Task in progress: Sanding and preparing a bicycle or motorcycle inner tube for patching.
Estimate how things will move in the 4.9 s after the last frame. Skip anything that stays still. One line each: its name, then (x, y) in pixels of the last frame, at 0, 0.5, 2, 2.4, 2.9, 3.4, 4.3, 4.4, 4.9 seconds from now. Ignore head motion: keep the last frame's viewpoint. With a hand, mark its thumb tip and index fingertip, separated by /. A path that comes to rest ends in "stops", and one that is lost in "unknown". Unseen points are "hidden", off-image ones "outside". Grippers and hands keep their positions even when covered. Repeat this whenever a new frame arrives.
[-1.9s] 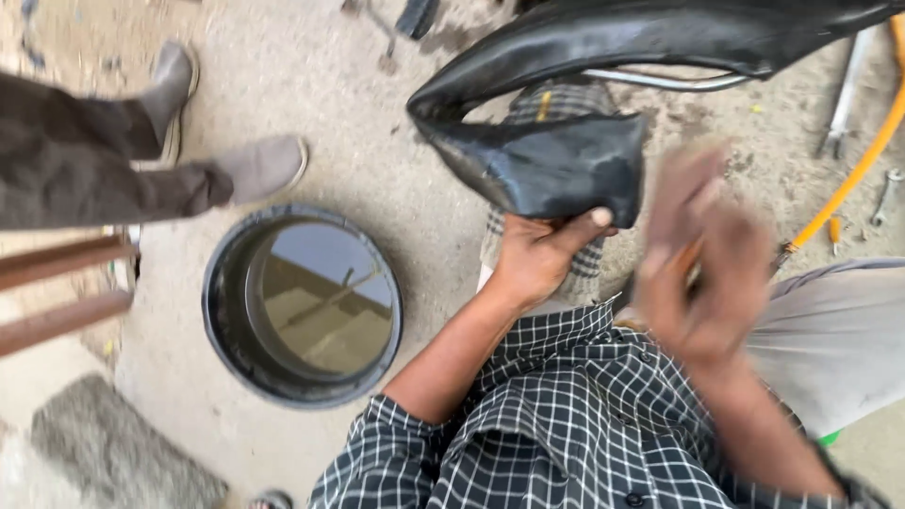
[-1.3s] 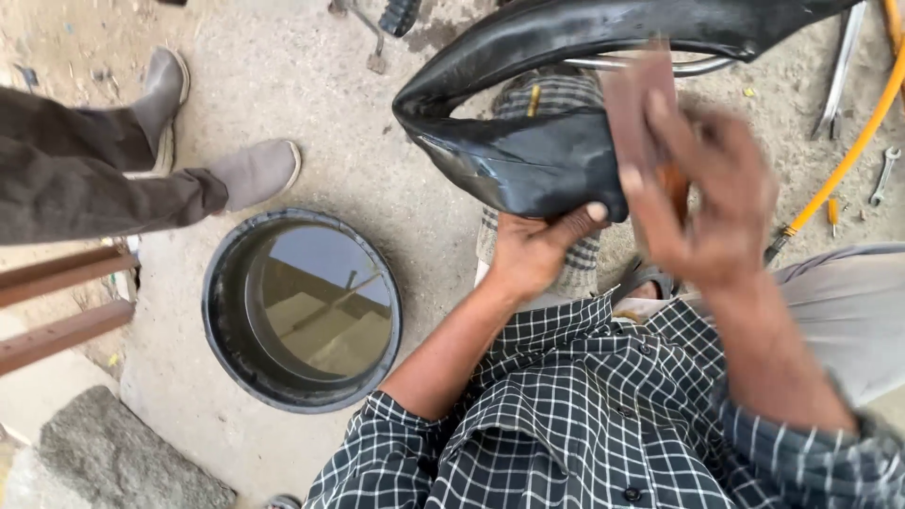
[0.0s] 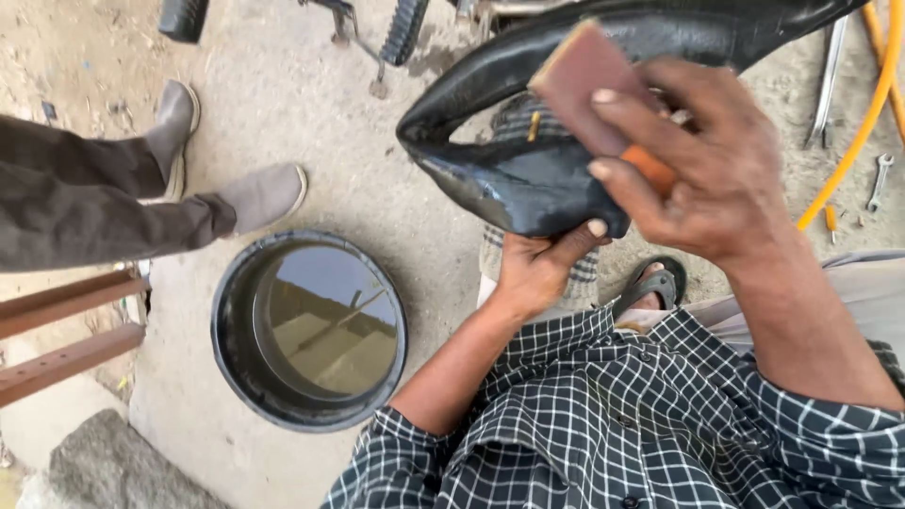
black rubber inner tube: (532, 178) (543, 176) (527, 176) (532, 173) (535, 167) (512, 174) (533, 171) (540, 168) (540, 165)
sandpaper block with orange handle: (602, 105) (687, 115) (643, 156) (666, 122) (650, 161) (603, 152) (607, 106) (693, 120) (656, 158)
left hand: (596, 228)/(595, 205) (603, 224)/(599, 203) (585, 226)/(564, 185) (587, 221)/(573, 189) (594, 219)/(586, 193) (592, 221)/(586, 196) (595, 225)/(589, 186) (594, 218)/(584, 177) (598, 218)/(589, 182)
right hand: (637, 170)/(650, 118) (653, 186)/(659, 134) (641, 211)/(650, 166) (641, 184)/(644, 149) (652, 190)/(650, 159) (633, 196)/(626, 164) (644, 174)/(656, 128) (661, 186)/(676, 135) (671, 190)/(680, 147)

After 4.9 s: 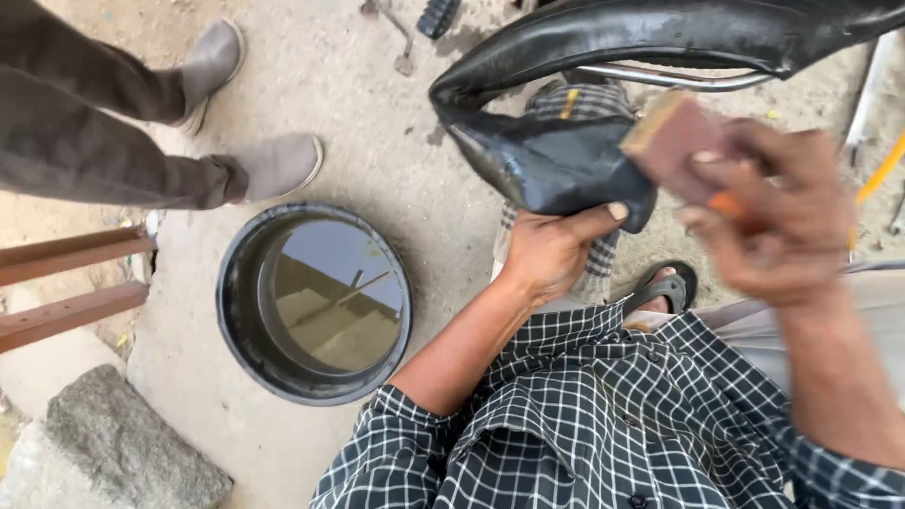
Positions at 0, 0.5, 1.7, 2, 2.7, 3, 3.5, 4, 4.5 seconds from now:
black rubber inner tube: (563, 156) (558, 160) (562, 162) (536, 174) (564, 158) (564, 165) (570, 150) (557, 153) (541, 168)
sandpaper block with orange handle: (684, 156) (658, 135) (700, 169) (616, 138) (689, 175) (714, 119) (718, 154) (697, 172) (637, 113)
left hand: (617, 214)/(611, 177) (622, 219)/(617, 185) (616, 221)/(596, 171) (625, 219)/(621, 194) (621, 210)/(612, 184) (621, 210)/(609, 179) (621, 204)/(610, 177) (610, 210)/(593, 169) (617, 215)/(603, 177)
right hand: (696, 190)/(711, 145) (667, 180)/(676, 139) (699, 219)/(713, 176) (645, 193)/(649, 157) (697, 208)/(697, 161) (646, 181)/(658, 133) (703, 201)/(705, 160) (699, 224)/(718, 179) (651, 185)/(659, 145)

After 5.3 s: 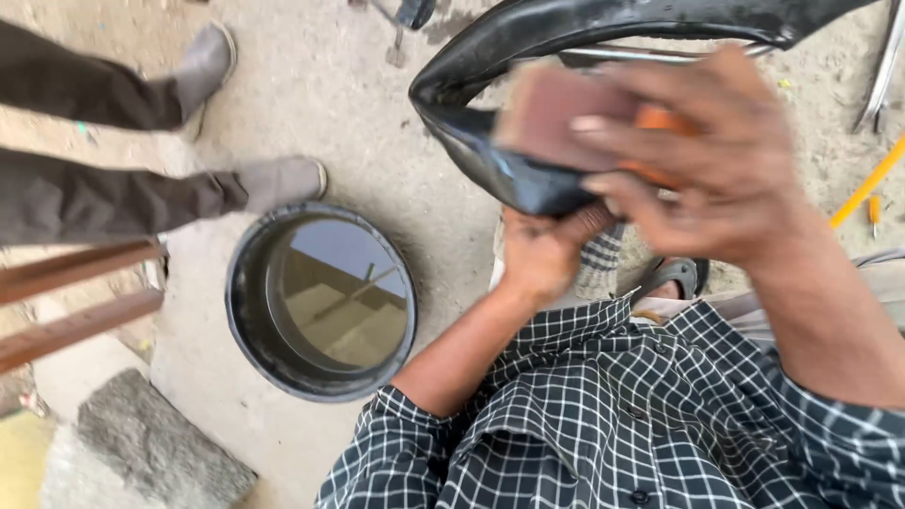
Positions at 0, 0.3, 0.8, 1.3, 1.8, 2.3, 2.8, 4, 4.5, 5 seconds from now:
black rubber inner tube: (501, 164) (533, 144) (519, 149) (543, 147) (511, 155) (509, 163) (532, 154) (557, 138) (541, 143) (517, 153)
sandpaper block with orange handle: (577, 122) (648, 152) (612, 129) (674, 130) (604, 140) (583, 115) (607, 81) (731, 115) (655, 157) (612, 125)
left hand: (609, 203)/(598, 175) (601, 198)/(588, 168) (608, 203)/(598, 167) (596, 220)/(577, 167) (596, 214)/(584, 173) (606, 213)/(594, 181) (597, 213)/(583, 168) (593, 202)/(581, 161) (589, 202)/(587, 168) (594, 207)/(594, 175)
right hand: (622, 172)/(621, 132) (663, 191)/(671, 155) (626, 180)/(622, 145) (673, 188)/(702, 134) (623, 191)/(630, 145) (622, 166)/(632, 121) (622, 160)/(643, 100) (692, 168)/(716, 99) (649, 198)/(665, 152) (640, 189)/(662, 140)

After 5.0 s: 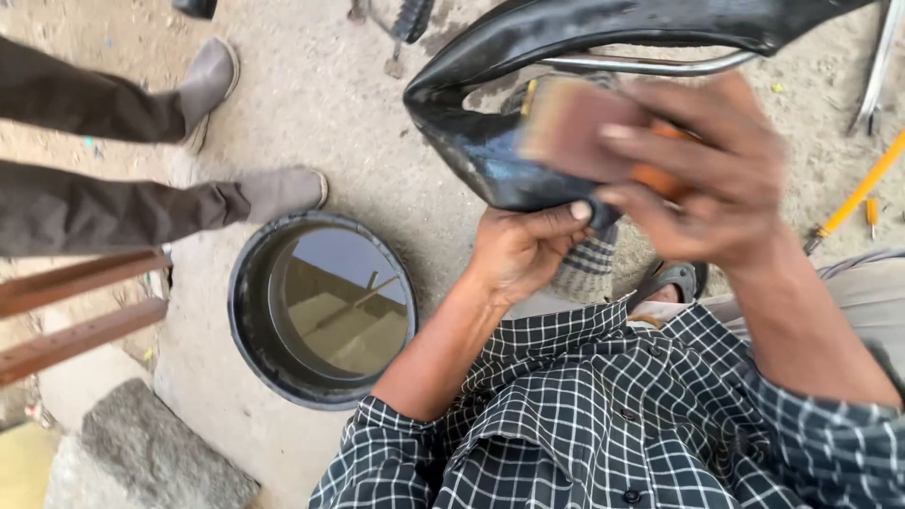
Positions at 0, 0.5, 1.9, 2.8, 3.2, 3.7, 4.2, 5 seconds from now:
black rubber inner tube: (506, 161) (505, 177) (558, 150) (545, 153) (540, 148) (549, 135) (539, 147) (539, 145)
sandpaper block with orange handle: (594, 133) (571, 129) (846, 48) (731, 145) (717, 103) (641, 215) (638, 186) (639, 164)
left hand: (581, 212)/(581, 181) (583, 210)/(580, 175) (601, 229)/(572, 160) (587, 211)/(588, 197) (587, 201)/(590, 189) (589, 199)/(594, 187) (589, 204)/(592, 194) (595, 208)/(599, 203)
right hand: (624, 194)/(641, 146) (627, 180)/(634, 129) (705, 143)/(738, 73) (676, 208)/(735, 139) (660, 165)/(712, 85) (639, 222)/(672, 164) (626, 210)/(659, 149) (632, 189)/(666, 130)

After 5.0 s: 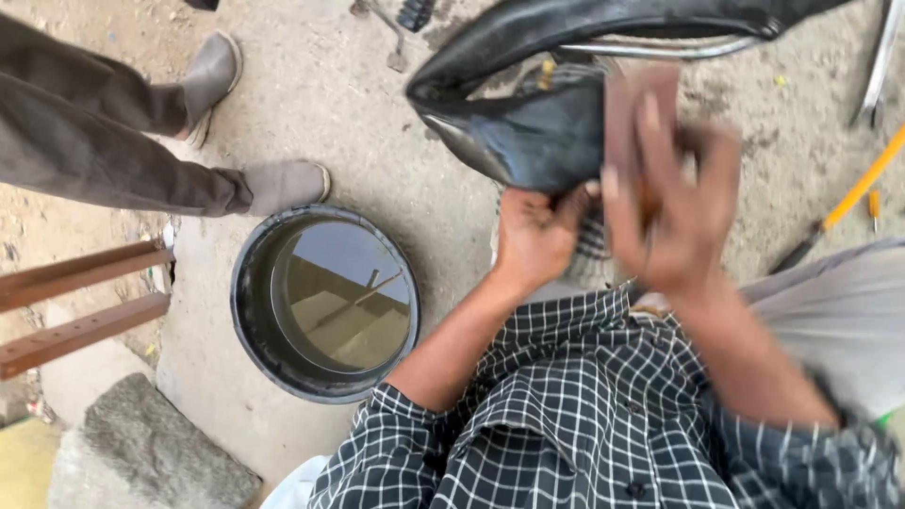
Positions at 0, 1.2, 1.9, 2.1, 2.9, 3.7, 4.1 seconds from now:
black rubber inner tube: (537, 133) (515, 139) (532, 146) (540, 140) (542, 144) (540, 148) (549, 150)
sandpaper block with orange handle: (636, 147) (617, 161) (630, 88) (608, 211) (634, 191) (638, 174) (660, 148)
left hand: (593, 196)/(598, 191) (524, 202)/(523, 178) (572, 219)/(565, 186) (571, 214)/(564, 179) (579, 216)/(573, 193) (583, 213)/(577, 189) (586, 215)/(581, 190)
right hand: (630, 173)/(663, 111) (626, 183)/(639, 134) (623, 164)/(649, 101) (608, 234)/(618, 182) (631, 209)/(640, 160) (645, 192)/(644, 168) (660, 173)/(648, 128)

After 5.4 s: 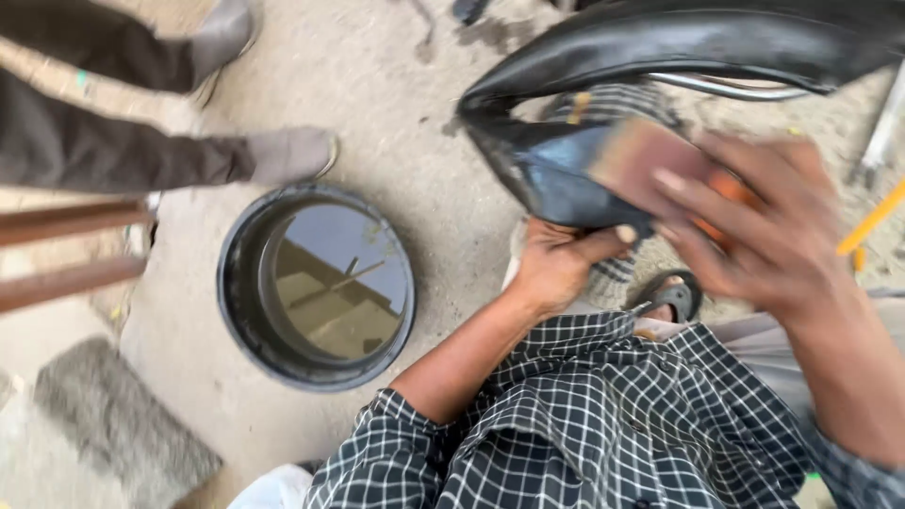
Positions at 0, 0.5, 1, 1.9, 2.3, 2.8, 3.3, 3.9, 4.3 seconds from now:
black rubber inner tube: (566, 170) (578, 167) (590, 158) (564, 172) (562, 166) (583, 163) (590, 162) (575, 165) (571, 164)
sandpaper block with orange handle: (662, 170) (701, 57) (838, 76) (636, 106) (647, 140) (725, 94) (798, 119) (672, 170) (658, 165)
left hand: (625, 233)/(623, 212) (624, 236)/(622, 212) (621, 231)/(616, 213) (632, 234)/(636, 235) (629, 232)/(637, 227) (636, 232)/(641, 232) (633, 232)/(632, 234) (626, 236)/(630, 236) (623, 233)/(626, 224)
right hand: (664, 209)/(665, 175) (691, 144)/(701, 102) (739, 160)/(768, 101) (655, 174)/(680, 126) (653, 190)/(672, 149) (686, 178)/(731, 122) (717, 192)/(767, 128) (665, 204)/(684, 152) (678, 203)/(683, 156)

